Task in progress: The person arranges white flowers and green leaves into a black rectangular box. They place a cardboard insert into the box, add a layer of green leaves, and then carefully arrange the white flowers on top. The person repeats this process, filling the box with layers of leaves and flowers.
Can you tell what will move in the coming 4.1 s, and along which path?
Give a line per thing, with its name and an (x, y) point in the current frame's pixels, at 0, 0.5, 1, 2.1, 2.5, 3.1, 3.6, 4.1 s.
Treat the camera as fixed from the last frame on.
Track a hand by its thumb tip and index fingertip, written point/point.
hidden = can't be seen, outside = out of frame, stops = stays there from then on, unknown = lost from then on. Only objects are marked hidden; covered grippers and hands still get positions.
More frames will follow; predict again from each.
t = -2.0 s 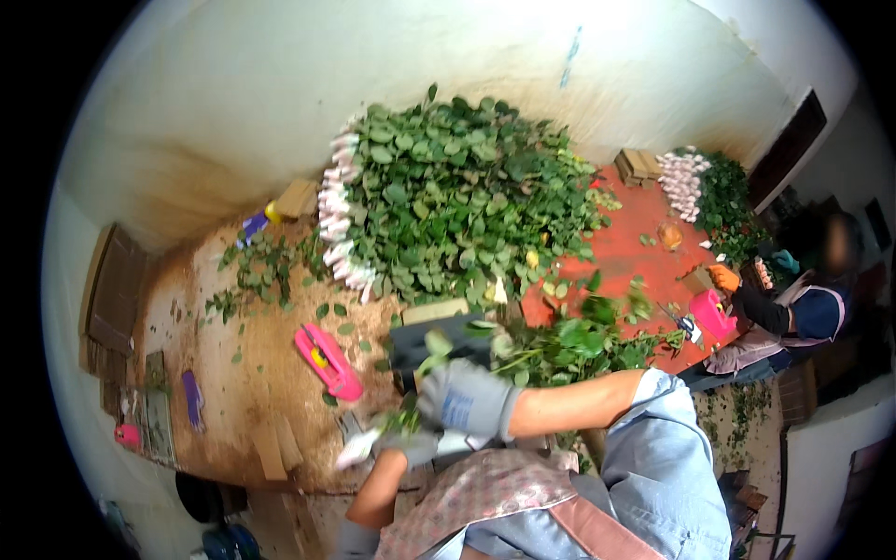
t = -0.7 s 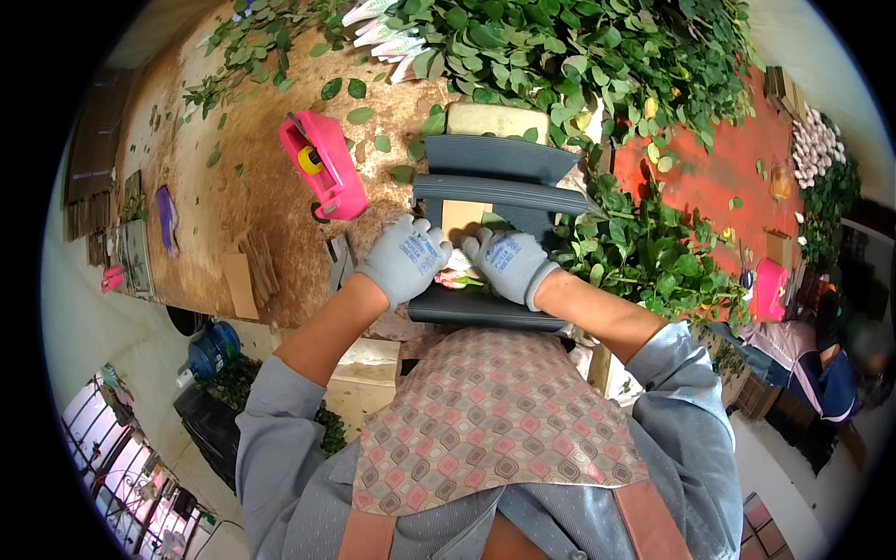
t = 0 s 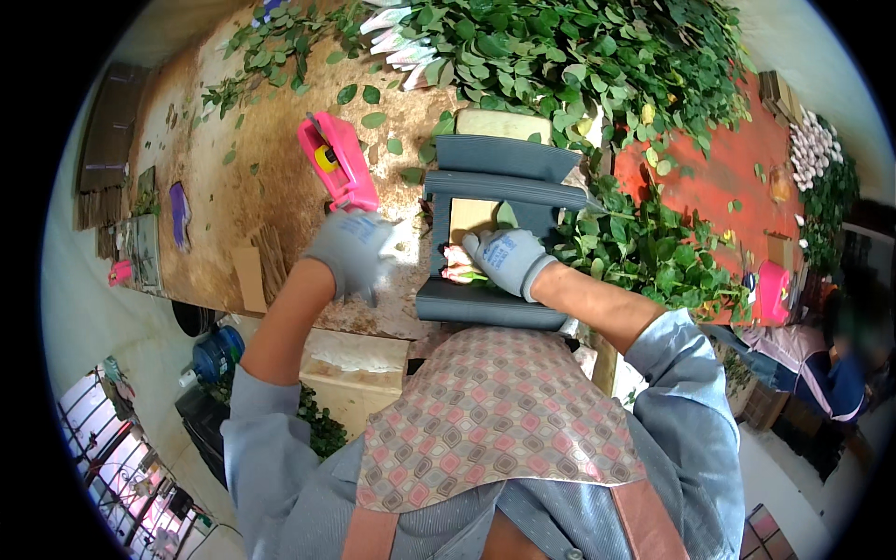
leafy pink-white rose: (539, 269) (538, 267) (557, 267) hidden hidden hidden hidden hidden
leafy pink-white rose: hidden hidden hidden (555, 47) (529, 213) (548, 239) (580, 242) (584, 242)
white mesh bud sleeve: hidden hidden hidden (411, 93) (322, 382) (416, 240) (469, 224) (455, 231)
left hand: (390, 263)/(389, 243) (459, 310)/(476, 272) (452, 309)/(479, 270) (460, 293)/(478, 264) (470, 276)/(481, 254) (461, 294)/(475, 264) (462, 299)/(479, 266) (454, 302)/(467, 269)
right hand: (486, 254)/(475, 241) (473, 258)/(474, 251) (486, 81)/(479, 69) (538, 50)/(525, 36) (493, 284)/(476, 260) (540, 248)/(544, 240) (568, 247)/(567, 243) (502, 260)/(500, 246)

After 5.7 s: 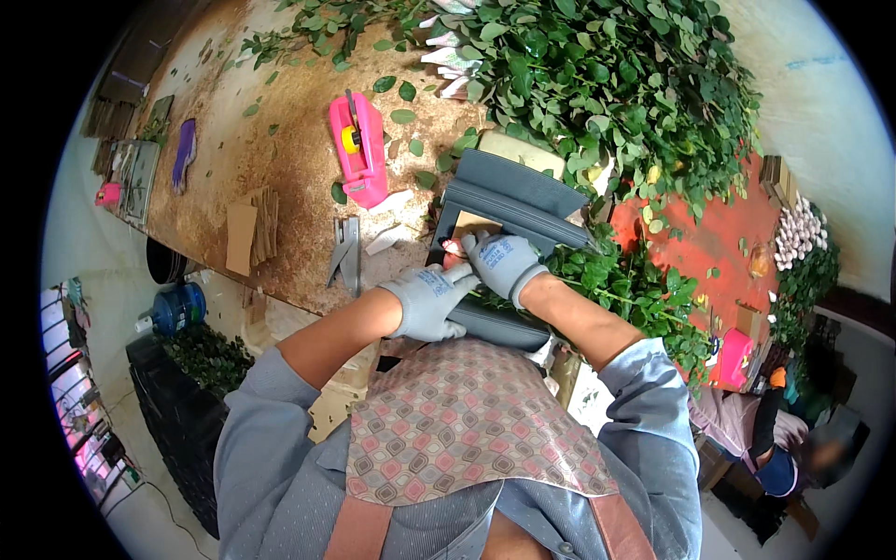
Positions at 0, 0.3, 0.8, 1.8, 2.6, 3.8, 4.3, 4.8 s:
leafy pink-white rose: (546, 280) (547, 281) (567, 278) hidden hidden hidden hidden hidden
leafy pink-white rose: hidden hidden hidden (617, 108) (534, 230) (573, 260) (563, 267) (560, 263)
white mesh bud sleeve: hidden hidden hidden (416, 62) (289, 263) (474, 223) (465, 227) (464, 230)
left hand: (460, 329)/(474, 278) (458, 325)/(469, 276) (463, 315)/(471, 275) (451, 316)/(464, 266) (452, 308)/(465, 260) (464, 312)/(472, 263) (463, 318)/(469, 264) (443, 230)/(448, 223)
right hand: (479, 255)/(474, 242) (482, 259)/(479, 245) (472, 251)/(459, 226) (587, 108)/(579, 74) (480, 247)/(489, 229) (553, 259)/(557, 252) (486, 236)/(478, 212) (493, 238)/(484, 216)

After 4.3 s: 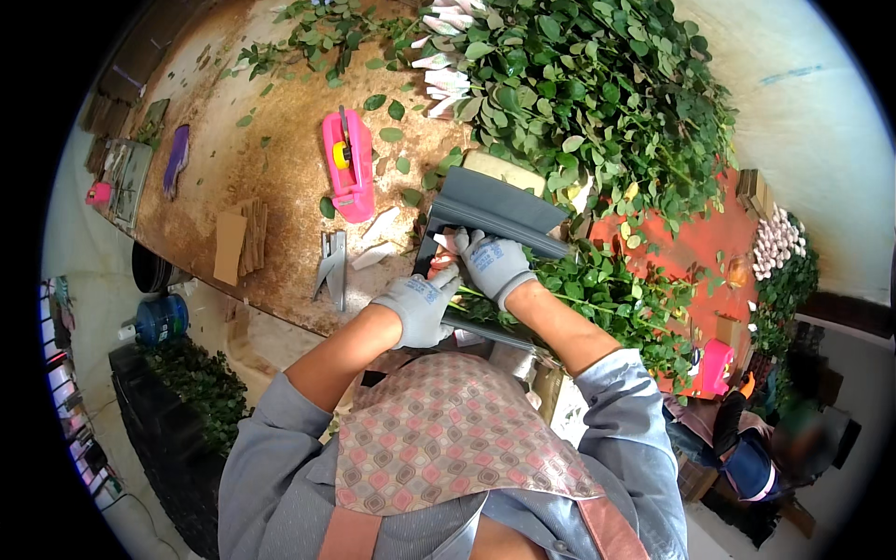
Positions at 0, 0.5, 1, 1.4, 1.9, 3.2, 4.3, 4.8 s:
leafy rose with white bud sleeve: hidden hidden hidden hidden hidden (565, 164) (596, 173) (550, 271)
white mesh bud sleeve: (448, 242) (447, 245) (390, 225) (405, 235) stops
left hand: (447, 330)/(453, 278) (427, 245)/(432, 238) (365, 228)/(367, 222) (453, 337)/(458, 291) (449, 290)/(456, 266) (440, 295)/(449, 267) (442, 292)/(456, 263) (444, 288)/(459, 258)
right hand: (469, 250)/(461, 227) (475, 253)/(467, 232) (474, 250)/(471, 234) (470, 263)/(469, 234) (466, 266)/(462, 239) (610, 222)/(620, 204) (705, 238)/(704, 226) (648, 307)/(643, 295)

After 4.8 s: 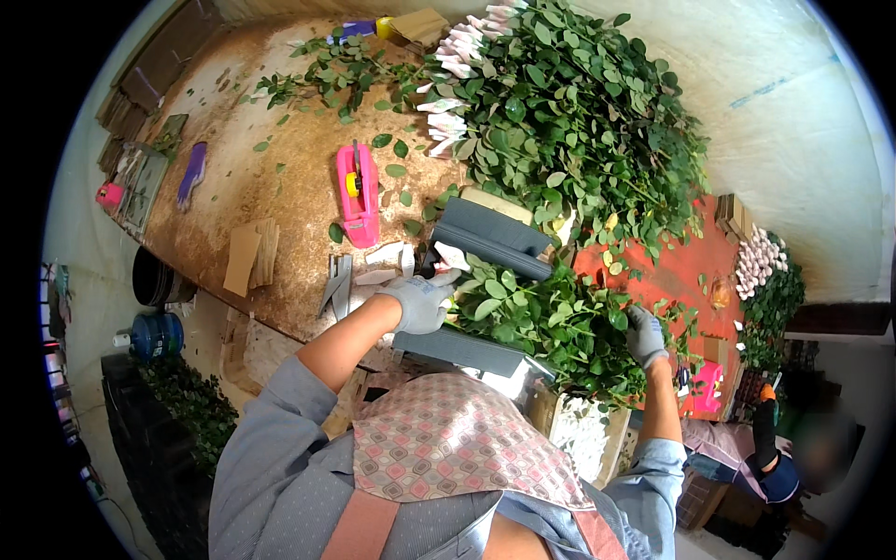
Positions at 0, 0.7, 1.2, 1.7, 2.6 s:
right hand: (632, 326)/(627, 315) (616, 326)/(615, 312) (622, 333)/(621, 318) (620, 320)/(622, 316) (460, 269)/(468, 261)

